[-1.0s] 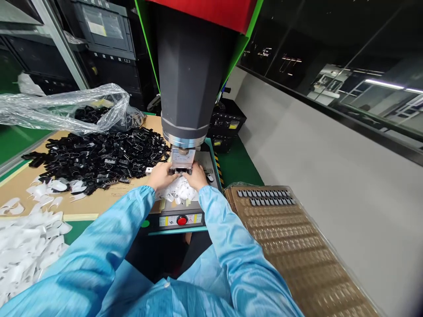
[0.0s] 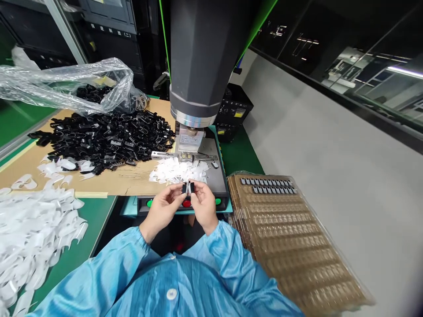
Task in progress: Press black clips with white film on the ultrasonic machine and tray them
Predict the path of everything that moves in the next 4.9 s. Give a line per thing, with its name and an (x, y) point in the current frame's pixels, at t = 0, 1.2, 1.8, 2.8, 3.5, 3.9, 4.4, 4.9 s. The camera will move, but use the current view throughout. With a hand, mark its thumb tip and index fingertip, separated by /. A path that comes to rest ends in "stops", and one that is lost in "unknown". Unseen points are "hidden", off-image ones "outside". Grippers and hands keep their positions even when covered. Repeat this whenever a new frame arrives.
black clip with white film: (184, 188) (178, 194) (180, 196) (180, 199) (204, 202) (255, 189) (247, 190) (245, 191)
black clip with white film: (192, 188) (191, 192) (196, 197) (195, 197) (212, 206) (260, 188) hidden hidden
left hand: (186, 195)/(184, 185) (177, 191)/(183, 186) (179, 194)/(182, 188) (179, 195)/(178, 194) (185, 202)/(185, 206) (190, 215)/(188, 223) (192, 217)/(188, 227) (190, 218)/(188, 226)
right hand: (189, 192)/(191, 181) (195, 191)/(192, 183) (196, 194)/(195, 193) (188, 198)/(189, 196) (204, 201)/(206, 198) (253, 190)/(256, 187) (246, 192)/(249, 190) (253, 193)/(253, 186)

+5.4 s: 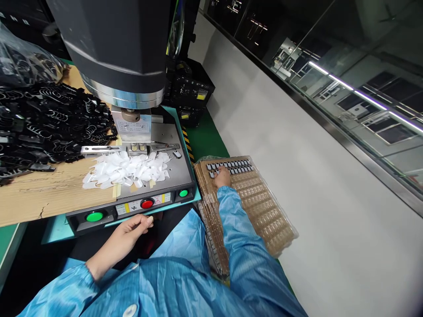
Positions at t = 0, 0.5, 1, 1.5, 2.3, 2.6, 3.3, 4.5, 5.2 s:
left hand: (152, 219)/(152, 227) (153, 220)/(151, 229) (153, 221)/(152, 229) (154, 220)/(152, 229) (153, 220)/(152, 230) (154, 221)/(152, 230) (142, 205)/(142, 209) (115, 188)/(125, 181) (132, 148)/(136, 148)
right hand: (217, 173)/(218, 169) (216, 173)/(217, 169) (219, 174)/(219, 169) (217, 173)/(217, 169) (214, 172)/(215, 169) (214, 171)/(215, 168) (182, 170)/(179, 166) (160, 174)/(159, 172) (147, 148)/(148, 148)

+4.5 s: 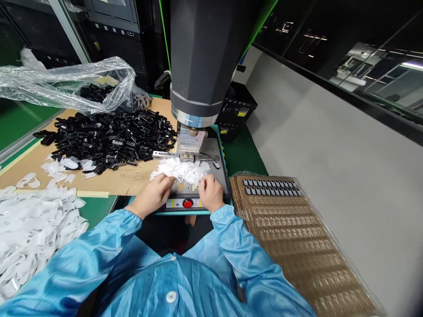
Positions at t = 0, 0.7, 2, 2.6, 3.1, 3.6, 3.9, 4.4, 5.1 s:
left hand: (169, 186)/(176, 182) (183, 157)/(185, 158) (144, 154)/(143, 150) (61, 171)/(63, 167) (90, 169)/(94, 160) (69, 163)/(76, 162) (74, 171)/(79, 166) (88, 172)/(87, 168) (71, 175)/(80, 171)
right hand: (202, 181)/(200, 180) (194, 158)/(194, 159) (194, 161)/(191, 154) (194, 161)/(192, 153) (194, 160)/(192, 153) (195, 160)/(192, 153) (194, 160)/(192, 154) (178, 163)/(179, 159) (98, 181)/(96, 168)

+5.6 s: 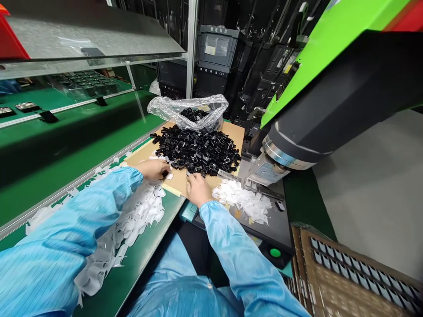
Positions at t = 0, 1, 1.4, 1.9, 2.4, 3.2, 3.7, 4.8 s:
black clip: (188, 174) (221, 188) (222, 192) (223, 194) (233, 197) (257, 192) (249, 187) (254, 188)
black clip: hidden hidden (194, 177) (194, 191) (197, 191) (209, 193) (243, 184) (248, 186)
left hand: (160, 176)/(168, 173) (172, 175)/(177, 171) (188, 180)/(191, 173) unknown
right hand: (188, 182)/(186, 180) (225, 196)/(222, 198) (227, 200)/(226, 202) (226, 202)/(225, 203) (238, 203)/(238, 197) (266, 198)/(262, 192) (255, 193)/(253, 188) (263, 204)/(259, 192)

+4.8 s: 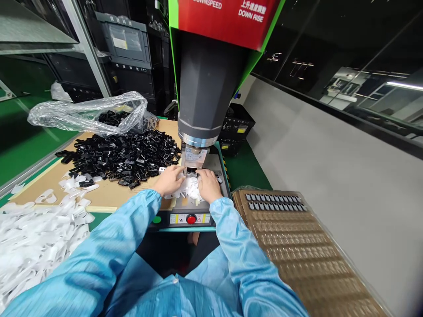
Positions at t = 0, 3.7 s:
left hand: (183, 177)/(185, 169) (73, 187)/(74, 183)
right hand: (203, 182)/(197, 173) (219, 209)/(218, 194)

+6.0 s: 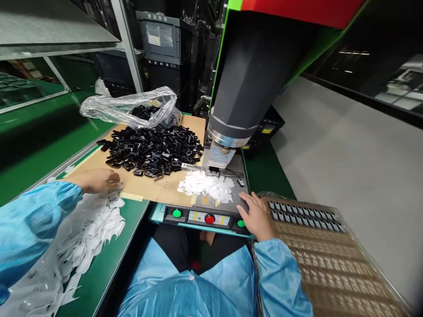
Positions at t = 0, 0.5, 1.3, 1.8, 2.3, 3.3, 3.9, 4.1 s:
black clip: (216, 171) (219, 171) (226, 178) (222, 211) (215, 211) (219, 214) (239, 229) (282, 229)
black clip: (211, 169) (207, 169) (205, 175) (212, 209) (209, 208) (207, 212) (234, 221) (276, 223)
left hand: (124, 185)/(118, 183) (208, 174)/(207, 165) (210, 179)/(208, 172) (213, 214)/(210, 206) (212, 214)/(207, 207) (204, 212)/(208, 204) (210, 233)/(208, 230) (207, 243)/(205, 244)
right hand: (239, 205)/(238, 195) (214, 174)/(218, 165) (224, 184)/(225, 175) (219, 214)/(222, 205) (212, 216)/(215, 207) (220, 215)/(218, 204) (232, 225)/(233, 219) (276, 228)/(277, 221)

